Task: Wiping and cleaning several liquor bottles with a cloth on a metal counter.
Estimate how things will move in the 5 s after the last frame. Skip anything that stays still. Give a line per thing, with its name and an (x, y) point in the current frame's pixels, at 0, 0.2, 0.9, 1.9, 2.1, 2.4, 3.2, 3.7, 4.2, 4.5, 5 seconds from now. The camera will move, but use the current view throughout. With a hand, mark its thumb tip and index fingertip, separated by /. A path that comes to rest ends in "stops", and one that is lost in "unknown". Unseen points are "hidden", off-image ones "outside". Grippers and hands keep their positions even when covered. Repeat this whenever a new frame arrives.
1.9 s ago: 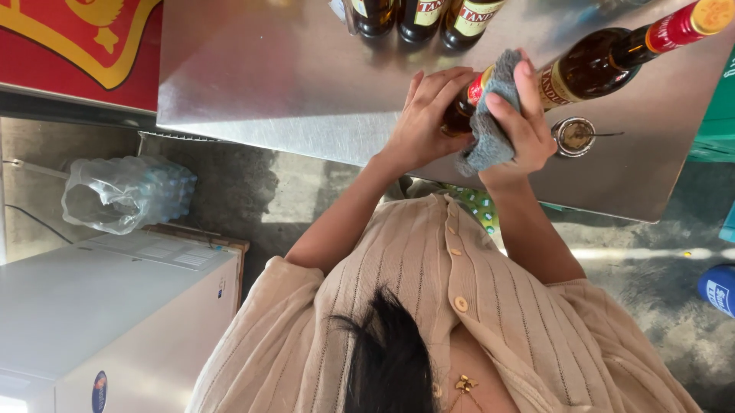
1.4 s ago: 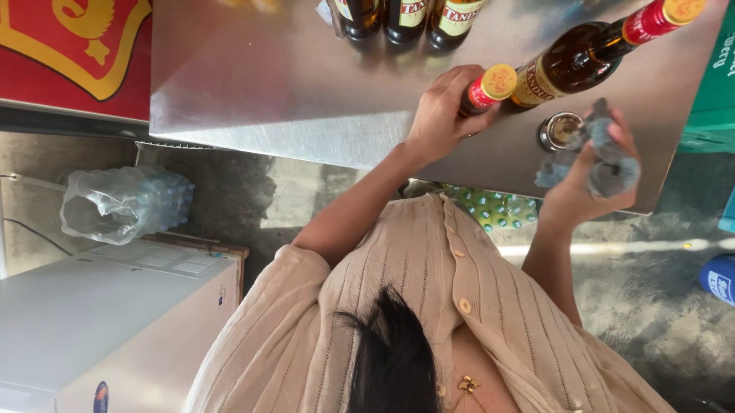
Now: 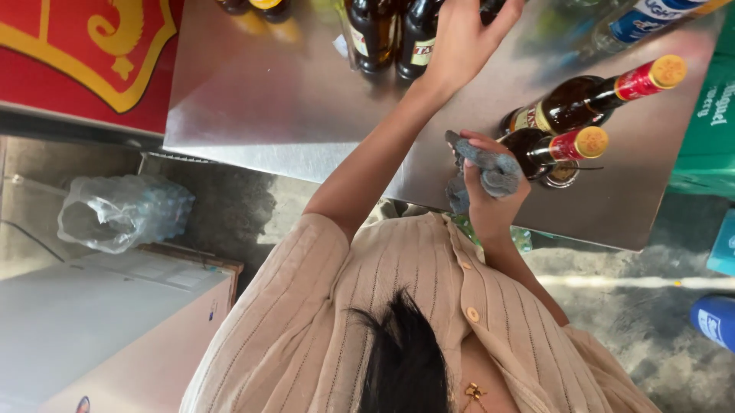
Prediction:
gray-blue cloth: (488, 168) (475, 176) (457, 168) (428, 174) (445, 155) (452, 126) (464, 139) (472, 148) (463, 169) (475, 149) hidden
amber liquor bottle with gold cap: (487, 14) (463, 64) (438, 81) (397, 153) (400, 156) (390, 158) (455, 166) (454, 114) (458, 117) (448, 116) (445, 137)
left hand: outside outside/(492, 3) (452, 43)/(441, 55) (398, 149)/(392, 156) (386, 162)/(379, 172) (377, 185)/(372, 198) (486, 195)/(463, 180) (486, 102)/(475, 97) (494, 103)/(477, 105) (482, 94)/(464, 106) (485, 116)/(465, 125)
right hand: (467, 158)/(473, 143) (461, 169)/(463, 154) (464, 174)/(480, 147) (388, 197)/(427, 156) (414, 166)/(456, 143) (457, 98)/(421, 92) (459, 118)/(437, 105) (501, 131)/(488, 100) (490, 108)/(467, 99) (455, 165)/(471, 106) (467, 137)/(445, 132)

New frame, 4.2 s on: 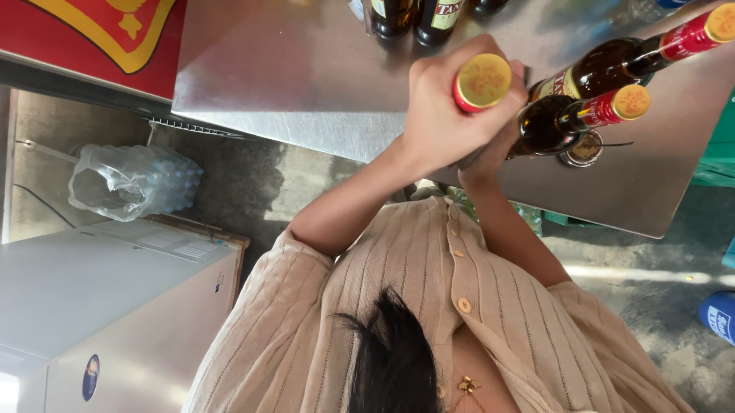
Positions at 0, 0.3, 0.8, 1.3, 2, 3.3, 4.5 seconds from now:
gray-blue cloth: (477, 155) (494, 134) hidden hidden (458, 161) (439, 168) (492, 109)
amber liquor bottle with gold cap: (479, 98) (468, 96) (463, 119) (441, 97) (441, 109) (452, 103) (465, 76)
left hand: (521, 84)/(502, 85) (507, 73)/(487, 86) (510, 98)/(488, 106) (487, 60)/(471, 78) (495, 86)/(471, 96) (489, 79)/(471, 83) (499, 52)/(479, 60)
right hand: (511, 90)/(486, 79) (471, 151)/(492, 86) (483, 121)/(460, 115) (481, 119)/(477, 99) (481, 103)/(456, 96) (432, 137)/(441, 114) (517, 104)/(511, 79)

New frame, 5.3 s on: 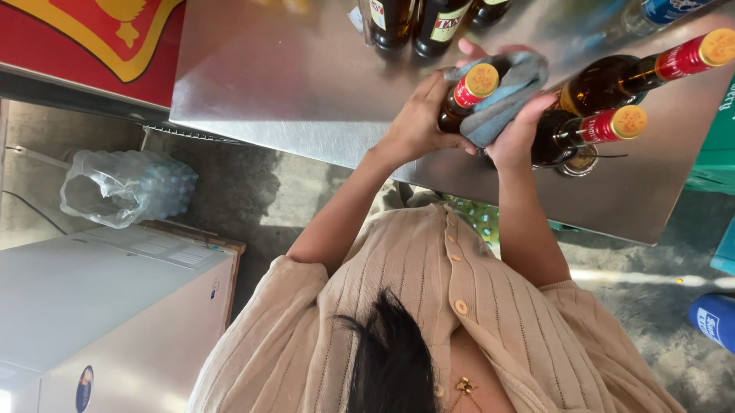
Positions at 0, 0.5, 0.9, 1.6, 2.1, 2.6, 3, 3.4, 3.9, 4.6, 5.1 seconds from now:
gray-blue cloth: (505, 98) (506, 81) (497, 88) (483, 95) (486, 106) (459, 95) (505, 84) (497, 111) (482, 101) (481, 100) (592, 243)
amber liquor bottle with gold cap: (463, 103) (469, 102) (468, 98) (464, 105) (471, 101) (470, 103) (469, 103) (473, 103) (479, 96) (458, 122) (480, 101)
left hand: (471, 153)/(458, 73) (473, 157)/(468, 76) (468, 147)/(463, 72) (471, 150)/(465, 72) (460, 152)/(462, 84) (472, 145)/(474, 99) (463, 142)/(463, 82) (462, 142)/(467, 83) (468, 141)/(477, 88) (470, 142)/(468, 82) (515, 100)/(498, 89)
right hand: (552, 101)/(504, 52) (450, 101)/(469, 70) (449, 90)/(497, 56) (468, 101)/(505, 68) (450, 97)/(508, 76) (448, 98)/(468, 71) (539, 53)/(526, 45) (457, 124)/(496, 66) (452, 103)/(513, 63) (461, 94)/(481, 59) (572, 242)/(622, 208)

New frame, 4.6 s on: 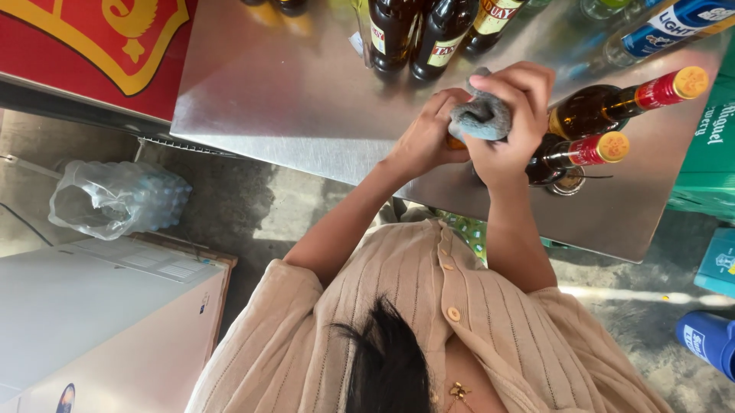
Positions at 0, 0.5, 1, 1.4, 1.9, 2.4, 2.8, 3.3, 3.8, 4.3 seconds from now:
gray-blue cloth: (482, 115) (587, 251) (616, 276) (618, 272) (562, 250) (534, 233) (468, 190) (476, 164) (452, 180) hidden
amber liquor bottle with gold cap: (459, 135) (482, 116) (532, 84) (554, 83) (549, 94) (541, 90) stops
amber liquor bottle with gold cap: (444, 36) (444, 36) (444, 36) (444, 36) (444, 36) (446, 42) (464, 42) (422, 91) (451, 131) (457, 137)
left hand: (470, 154)/(468, 98) (513, 116)/(497, 105) (557, 83)/(548, 66) (593, 77)/(589, 51) (579, 74)/(563, 29) outside (505, 8)/(490, 10) (443, 44)/(432, 54) (487, 106)/(474, 114) (494, 113)/(482, 122)
right hand: (464, 108)/(483, 77) (568, 250)/(614, 218) (614, 282)/(667, 246) (610, 279)/(667, 235) (548, 261)/(592, 220) (522, 242)/(553, 204) (495, 167)/(464, 165) (511, 158)/(478, 140) (478, 124)/(460, 112) (469, 139)/(469, 119)

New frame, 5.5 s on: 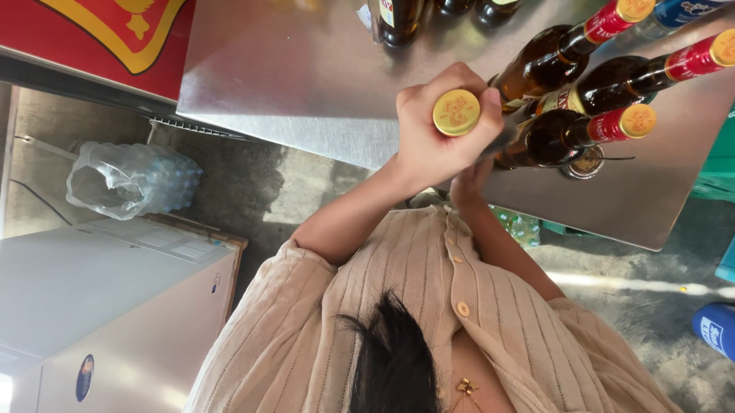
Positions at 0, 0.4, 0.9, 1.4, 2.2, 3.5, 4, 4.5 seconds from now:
gray-blue cloth: hidden (473, 89) (466, 135) (461, 171) (479, 136) hidden (471, 148) (458, 139)
amber liquor bottle with gold cap: (455, 119) (445, 126) (452, 124) (456, 120) (443, 115) (451, 129) (440, 112) (427, 104)
left hand: (497, 94)/(487, 101) (488, 105)/(477, 111) (504, 103)/(478, 101) (506, 95)/(487, 103) (484, 88)/(471, 98) (503, 128)/(476, 130) (478, 80)/(464, 95) (464, 72)/(453, 83)
right hand: (469, 154)/(476, 123) (478, 117)/(450, 121) (470, 111)/(449, 114) (493, 126)/(473, 111) (462, 153)/(480, 99) (474, 116)/(443, 105) (445, 154)/(462, 105) (422, 145)/(478, 107)

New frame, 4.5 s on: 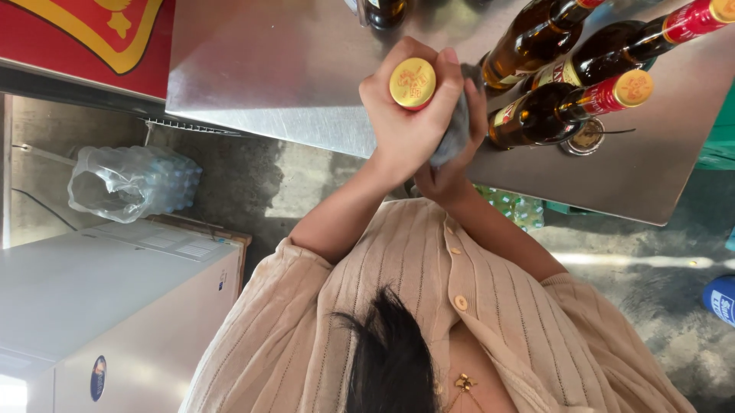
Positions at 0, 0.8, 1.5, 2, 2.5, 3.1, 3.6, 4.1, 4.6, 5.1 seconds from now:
gray-blue cloth: (452, 132) (453, 153) (501, 137) (505, 134) (504, 104) (464, 92) (455, 94) (474, 75) (460, 103) (460, 93)
amber liquor bottle with gold cap: (418, 98) (431, 107) (455, 93) (462, 86) (446, 98) (454, 99) (450, 116) (444, 98) (471, 91) (471, 93)
left hand: (454, 63)/(442, 75) (459, 64)/(445, 79) (488, 65)/(470, 76) (499, 62)/(481, 70) (451, 148)/(449, 51) (439, 147)/(450, 72) (446, 146)/(452, 71) (444, 141)/(456, 68) (444, 144)/(457, 66) (449, 147)/(457, 68)
right hand: (416, 139)/(471, 98) (472, 115)/(449, 115) (510, 160)/(500, 138) (507, 160)/(511, 118) (487, 137)/(536, 55) (437, 111)/(445, 84) (448, 77)/(458, 51) (476, 43)/outside (441, 98)/(477, 62) (449, 78)/(506, 25)

